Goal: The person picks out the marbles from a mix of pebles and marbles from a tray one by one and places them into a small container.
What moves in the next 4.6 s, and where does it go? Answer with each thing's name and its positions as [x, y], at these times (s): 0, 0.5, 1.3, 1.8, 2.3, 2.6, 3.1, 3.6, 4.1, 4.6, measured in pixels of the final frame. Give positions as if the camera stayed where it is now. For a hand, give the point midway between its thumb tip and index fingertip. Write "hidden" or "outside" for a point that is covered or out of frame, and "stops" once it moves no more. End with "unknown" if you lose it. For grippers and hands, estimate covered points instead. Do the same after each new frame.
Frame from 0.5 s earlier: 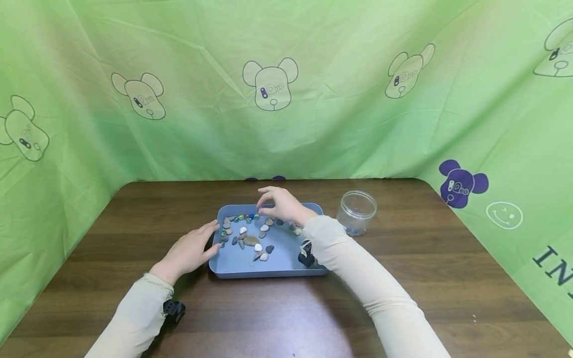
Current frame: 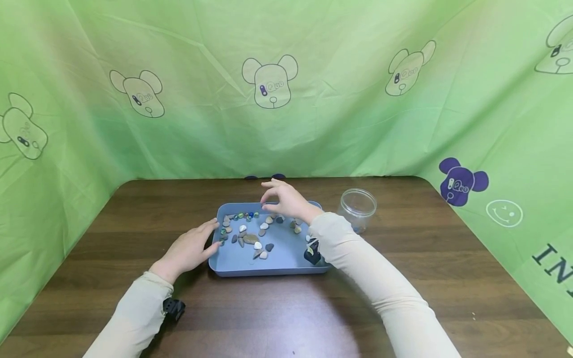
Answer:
purple glass marble: [262, 205] [267, 203] [274, 201] [281, 201] [287, 202] [292, 202] [302, 202] [312, 199] [324, 199] [334, 199]

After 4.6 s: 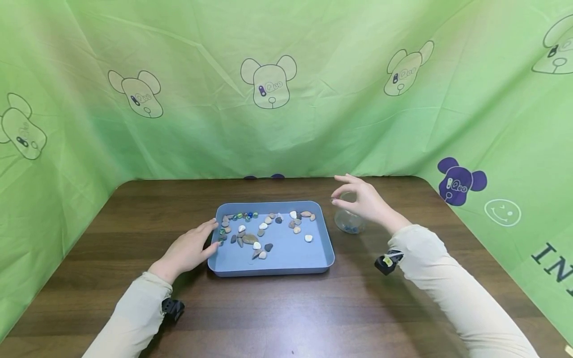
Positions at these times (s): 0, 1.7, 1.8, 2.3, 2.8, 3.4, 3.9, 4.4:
purple glass marble: [333, 199] [360, 200] [361, 200] hidden hidden hidden hidden hidden
right hand: [349, 201] [376, 201] [377, 201] [380, 201] [383, 200] [384, 199] [382, 197] [367, 193]

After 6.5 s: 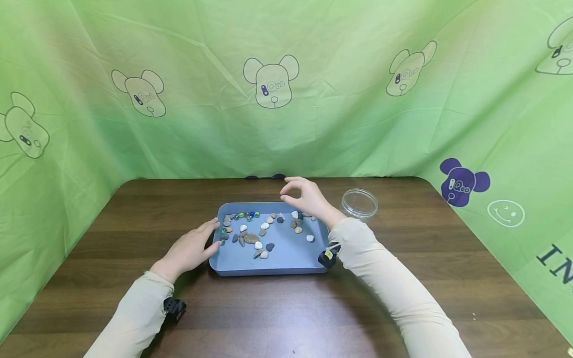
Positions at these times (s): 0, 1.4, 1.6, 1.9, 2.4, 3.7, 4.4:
right hand: [297, 196] [278, 207] [276, 210] [275, 213] [272, 215] [274, 218] [280, 214]

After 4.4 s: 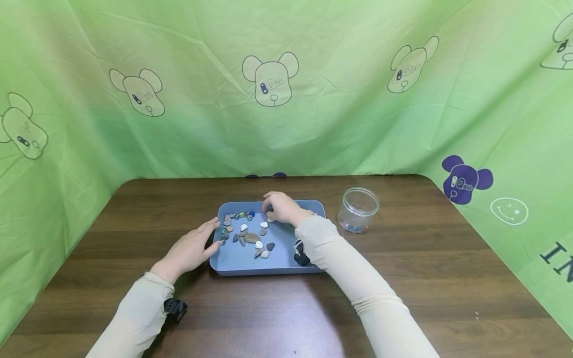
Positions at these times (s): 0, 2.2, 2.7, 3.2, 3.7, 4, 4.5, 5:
green glass marble: [266, 213] [266, 203] [269, 203] [274, 201] [279, 201] [282, 202] [288, 201] [300, 201]
right hand: [280, 213] [281, 205] [284, 204] [289, 203] [295, 203] [296, 203] [303, 202] [315, 202]

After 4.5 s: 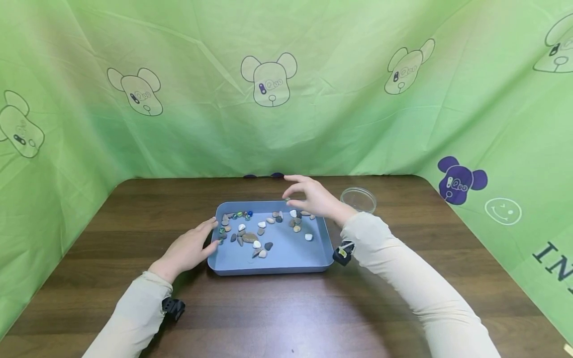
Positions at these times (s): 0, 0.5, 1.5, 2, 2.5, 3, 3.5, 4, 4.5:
green glass marble: [286, 201] [298, 201] [318, 198] [328, 198] [337, 198] [343, 200] [350, 200] hidden hidden
right hand: [301, 202] [313, 202] [333, 199] [343, 199] [352, 200] [359, 201] [365, 201] [366, 202] [359, 195]

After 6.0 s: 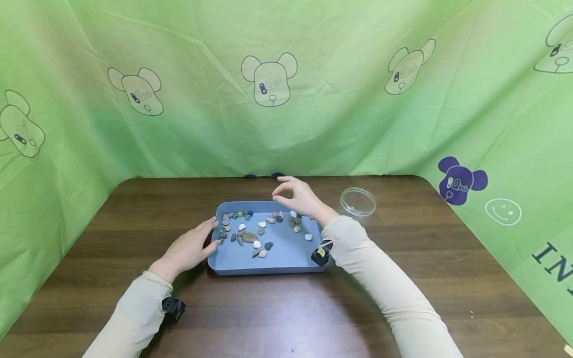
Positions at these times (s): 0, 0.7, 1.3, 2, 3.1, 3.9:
clear bluish glass marble: [247, 217] [247, 217] [247, 217] [248, 216] [248, 213] [259, 201]
right hand: [289, 197] [276, 203] [270, 209] [263, 217] [264, 215] [274, 204]

